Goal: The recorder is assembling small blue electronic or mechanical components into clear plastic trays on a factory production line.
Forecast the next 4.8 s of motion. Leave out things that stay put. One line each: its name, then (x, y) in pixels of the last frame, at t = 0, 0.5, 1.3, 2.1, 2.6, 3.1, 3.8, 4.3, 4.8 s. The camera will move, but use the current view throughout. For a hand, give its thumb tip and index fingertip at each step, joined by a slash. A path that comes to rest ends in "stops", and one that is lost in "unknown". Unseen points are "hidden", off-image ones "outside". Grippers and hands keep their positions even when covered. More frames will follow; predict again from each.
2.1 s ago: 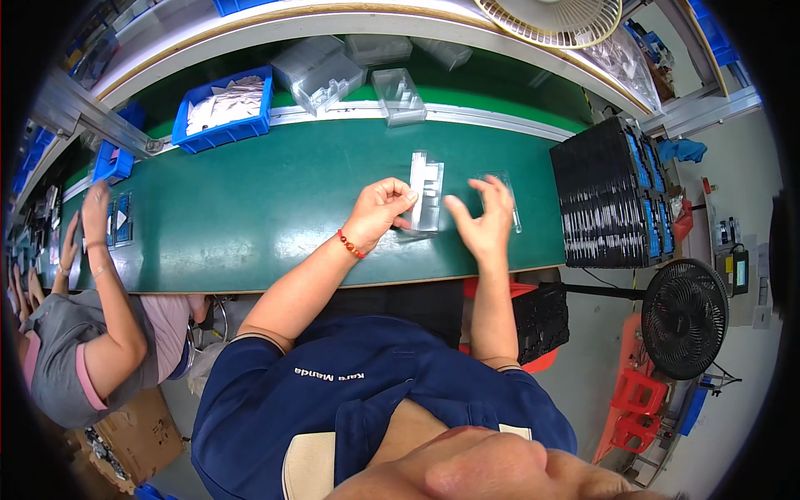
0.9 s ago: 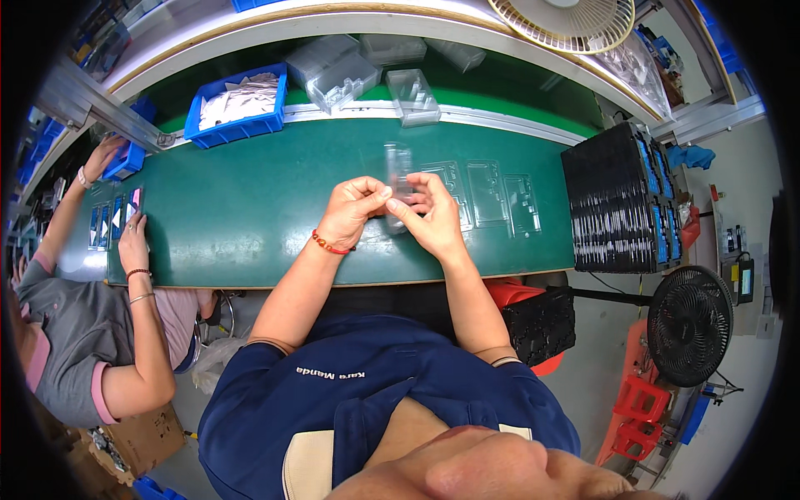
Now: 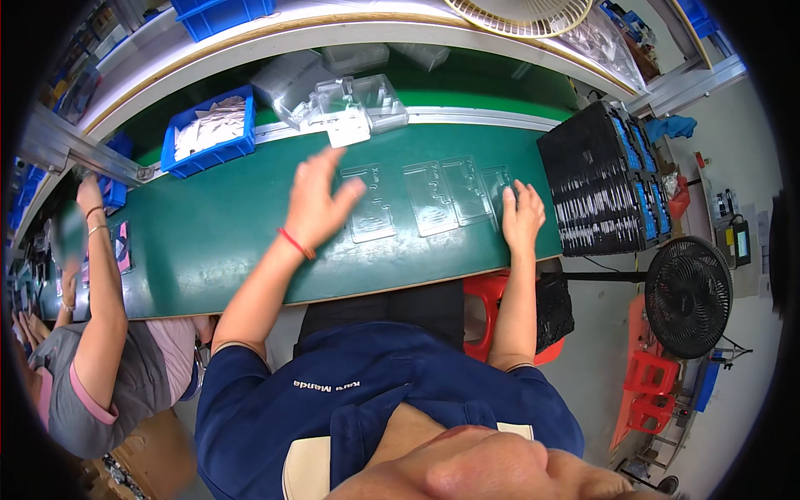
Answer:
clear plastic tray: (500, 196) (475, 186) (471, 192) stops
clear plastic tray: (368, 203) (348, 202) (346, 216) stops
blue-labelled battery: hidden hidden hidden hidden hidden hidden hidden (390, 217) (347, 214)
blue-labelled battery: hidden hidden hidden hidden hidden hidden hidden (383, 224) (273, 224)
blue-labelled battery: hidden hidden hidden hidden hidden hidden hidden (377, 227) (266, 228)
blue-labelled battery: hidden hidden hidden hidden hidden hidden hidden (386, 224) (267, 231)
left hand: (354, 187)/(339, 150) (379, 254)/(370, 202) (347, 211)/(339, 190) (332, 203)/(331, 203) (330, 201)/(327, 200) (334, 205)/(332, 207) (418, 230)/(413, 191) (407, 246)/(408, 214) (294, 231)/(283, 200)
right hand: (500, 192)/(517, 182) (468, 193)/(496, 174) (643, 160)/(656, 177) (623, 117)/(638, 131) (612, 108)/(632, 121) (594, 107)/(613, 115) (568, 100)/(598, 123) (384, 197)/(397, 186) (349, 206)/(351, 178)

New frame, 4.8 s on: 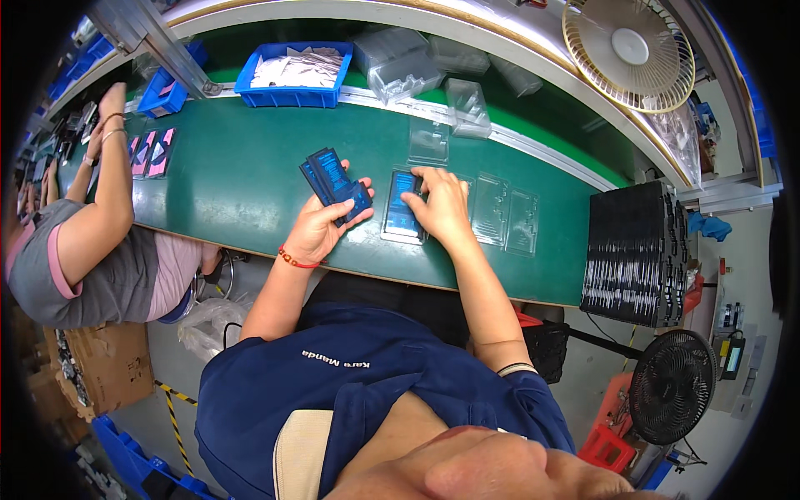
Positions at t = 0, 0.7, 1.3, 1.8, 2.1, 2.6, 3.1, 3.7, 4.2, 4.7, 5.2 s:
clear plastic tray: (522, 222) (522, 222) (522, 222) (522, 222) (522, 222) (479, 217) (464, 211) stops
clear plastic tray: (445, 207) (445, 207) (445, 207) (445, 207) (445, 209) (397, 202) (376, 204) stops
blue-labelled battery: (402, 201) (366, 187) (332, 175) stops
blue-labelled battery: (338, 184) (447, 203) (442, 199) (442, 199) (448, 198) (396, 191) (375, 195) stops
blue-labelled battery: (332, 185) (398, 191) (495, 202) (422, 199) stops
blue-labelled battery: (324, 189) (384, 195) (417, 199) (453, 216) (535, 224) (477, 209) (463, 205) stops
white triangular piece: hidden hidden hidden hidden hidden hidden hidden (284, 49) (363, 175) (330, 191) (330, 191)
white triangular piece: hidden hidden hidden hidden hidden hidden hidden (284, 49) (377, 176) (371, 206) (370, 205)
left hand: (352, 198)/(349, 165) (409, 215)/(409, 183) (437, 227)/(429, 184) (460, 242)/(459, 198) (454, 239)/(467, 204) (417, 237)/(424, 206) (311, 58)/(314, 50) (284, 53)/(285, 50) (358, 174)/(353, 172) (316, 175)/(313, 163) (281, 67)/(268, 69)
right hand: (407, 194)/(418, 169) (442, 199)/(465, 177) (489, 199)/(508, 172) (454, 219)/(461, 213) (527, 216)/(540, 209) (475, 213)/(491, 200) (461, 210)/(478, 196) (463, 210)/(480, 196) (381, 173)/(385, 163) (372, 223)/(379, 205) (378, 216)/(382, 215)

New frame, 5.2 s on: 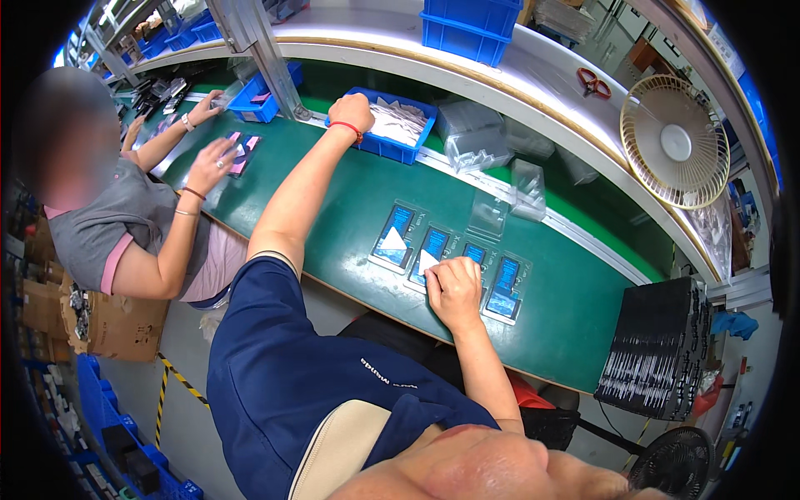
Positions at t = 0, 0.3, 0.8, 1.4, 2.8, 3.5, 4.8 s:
clear plastic tray: (506, 289) (506, 289) (506, 289) (506, 289) (326, 203) (304, 198) hidden
clear plastic tray: (472, 262) (472, 262) (472, 262) (472, 262) (289, 184) (281, 180) hidden
clear plastic tray: (431, 256) (431, 256) (431, 256) (431, 256) (266, 176) (257, 178) hidden
clear plastic tray: (396, 236) (396, 236) (396, 236) (396, 236) (247, 172) (237, 173) hidden
blue-labelled battery: (398, 226) (398, 226) (398, 226) (398, 226) (251, 165) (241, 165) hidden
blue-labelled battery: (434, 246) (434, 246) (434, 246) (434, 246) (270, 169) (260, 170) hidden
blue-labelled battery: (472, 256) (472, 256) (472, 256) (472, 256) (291, 174) (284, 171) hidden
blue-labelled battery: (506, 278) (506, 278) (506, 278) (506, 278) (327, 194) (306, 188) hidden
white triangular piece: hidden (400, 126) (493, 262) (480, 275) (292, 179) (282, 176) hidden
white triangular piece: hidden hidden hidden hidden (323, 198) (305, 194) hidden
black plastic tray: (698, 347) (698, 347) (698, 347) (698, 347) (698, 347) (692, 349) (549, 434)
left hand: (371, 113)/(358, 111) (395, 126)/(393, 130) (475, 257)/(474, 257) (384, 98)/(382, 95) (279, 191)/(277, 166) (459, 249)/(482, 226) (464, 249)/(468, 243)
right hand: (430, 273)/(434, 273) (440, 264)/(446, 261) (488, 263)/(491, 258) (482, 279)/(484, 277) (320, 236)/(332, 189) (671, 367)/(680, 364) (528, 397)/(527, 405)

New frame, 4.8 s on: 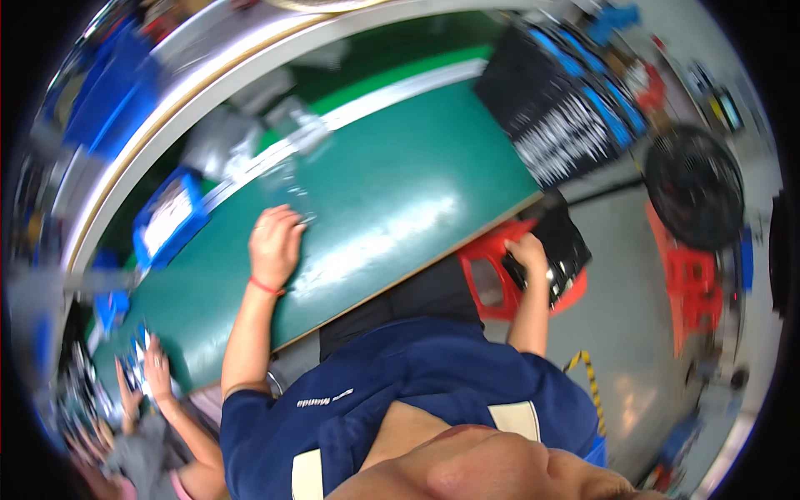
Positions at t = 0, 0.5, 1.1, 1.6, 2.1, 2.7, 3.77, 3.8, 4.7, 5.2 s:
clear plastic tray: (290, 197) (354, 203) (351, 229) (359, 212) stops
clear plastic tray: hidden (355, 203) (353, 225) (411, 177) stops
clear plastic tray: hidden hidden hidden hidden (297, 120) (285, 174) (295, 216) (290, 220) (307, 231) (299, 256)
clear plastic tray: hidden hidden hidden hidden (294, 123) (278, 179) (297, 219) (294, 223) (310, 234) (291, 266)
left hand: (299, 227)/(295, 221) (345, 243)/(328, 220) (339, 220)/(342, 223) (339, 201)/(335, 200) (314, 200)/(313, 189) (282, 187)/(285, 184) (287, 223)/(290, 217) (277, 228)/(280, 223) (292, 245)/(294, 243) (281, 263)/(287, 262)
right hand: (499, 242)/(508, 246) (345, 186)/(354, 149) (336, 230)/(329, 180) (336, 158)/(349, 112) (307, 140)/(320, 102) (308, 207)/(303, 172) (421, 280)/(421, 281) (429, 280)/(429, 282) (434, 280)/(441, 278) (301, 268)/(289, 222)

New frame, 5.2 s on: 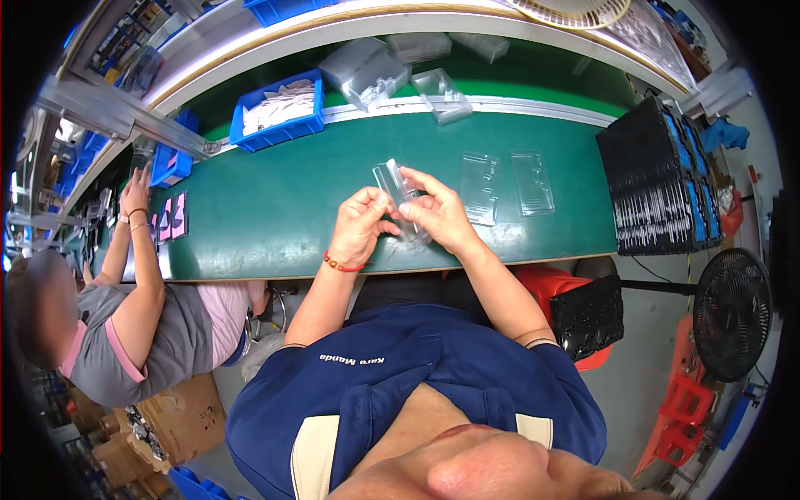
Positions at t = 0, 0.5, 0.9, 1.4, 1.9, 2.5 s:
clear plastic tray: (532, 182) (522, 177) (509, 180) stops
clear plastic tray: (402, 200) (430, 189) stops
clear plastic tray: (398, 203) (367, 191) (388, 188) stops
left hand: (382, 197)/(387, 200) (341, 184)/(341, 194) (361, 180)/(359, 176) (348, 174)/(351, 175) (349, 176)/(353, 178) (360, 176)/(362, 178)
right hand: (401, 211)/(405, 167) (491, 185)/(523, 162) (513, 197)/(546, 167) (692, 167)/(698, 181) (665, 171)/(684, 183) (669, 110)/(680, 114)

